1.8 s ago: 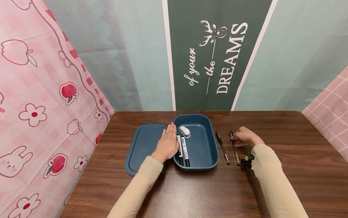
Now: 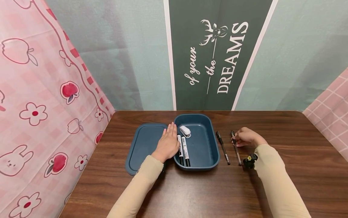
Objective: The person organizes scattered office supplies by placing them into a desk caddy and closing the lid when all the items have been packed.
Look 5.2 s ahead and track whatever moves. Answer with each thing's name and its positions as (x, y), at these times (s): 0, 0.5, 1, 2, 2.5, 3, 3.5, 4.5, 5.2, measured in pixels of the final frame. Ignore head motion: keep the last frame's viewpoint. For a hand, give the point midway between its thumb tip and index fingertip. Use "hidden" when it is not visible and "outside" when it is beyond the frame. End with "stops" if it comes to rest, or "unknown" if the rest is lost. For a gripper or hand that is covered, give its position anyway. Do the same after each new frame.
clear pen with black cap: (235, 148) (236, 148) (237, 146) (233, 141) (228, 138) (223, 137) (214, 137) (199, 141) (194, 148)
right hand: (238, 140) (238, 140) (239, 138) (234, 133) (228, 131) (222, 131) (215, 130) (200, 134) (195, 142)

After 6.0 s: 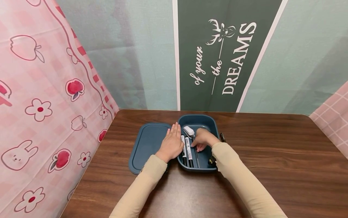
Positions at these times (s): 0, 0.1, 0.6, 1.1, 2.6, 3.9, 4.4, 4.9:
right hand: (197, 148) (197, 148) (197, 148) (197, 147) (196, 136) (215, 122) (226, 124) (227, 128)

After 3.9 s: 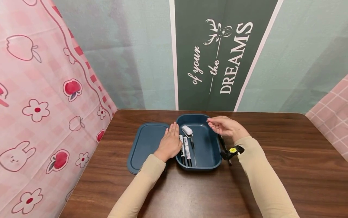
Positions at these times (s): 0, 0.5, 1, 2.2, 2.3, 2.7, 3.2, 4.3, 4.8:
right hand: (213, 121) (224, 123) (225, 127) (231, 138) (231, 139) (228, 141) stops

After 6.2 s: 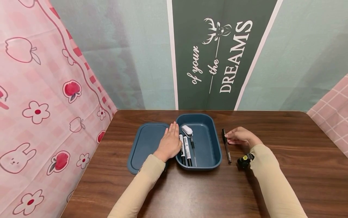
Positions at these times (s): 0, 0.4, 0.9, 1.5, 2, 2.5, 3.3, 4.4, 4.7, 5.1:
clear pen with black cap: (226, 146) (227, 145) (228, 143) (226, 140) (221, 138) (213, 136) (199, 143) (198, 150) stops
right hand: (230, 138) (231, 138) (232, 135) (229, 131) (224, 129) (215, 128) (201, 134) (201, 141) (201, 136) (199, 126)

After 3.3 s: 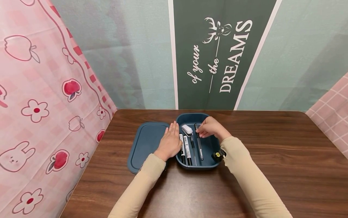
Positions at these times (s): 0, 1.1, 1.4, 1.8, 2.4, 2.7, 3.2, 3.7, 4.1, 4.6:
right hand: (201, 133) (201, 140) (201, 136) (200, 125) (158, 170) (159, 174) (161, 172) (161, 171) (163, 169) (159, 165)

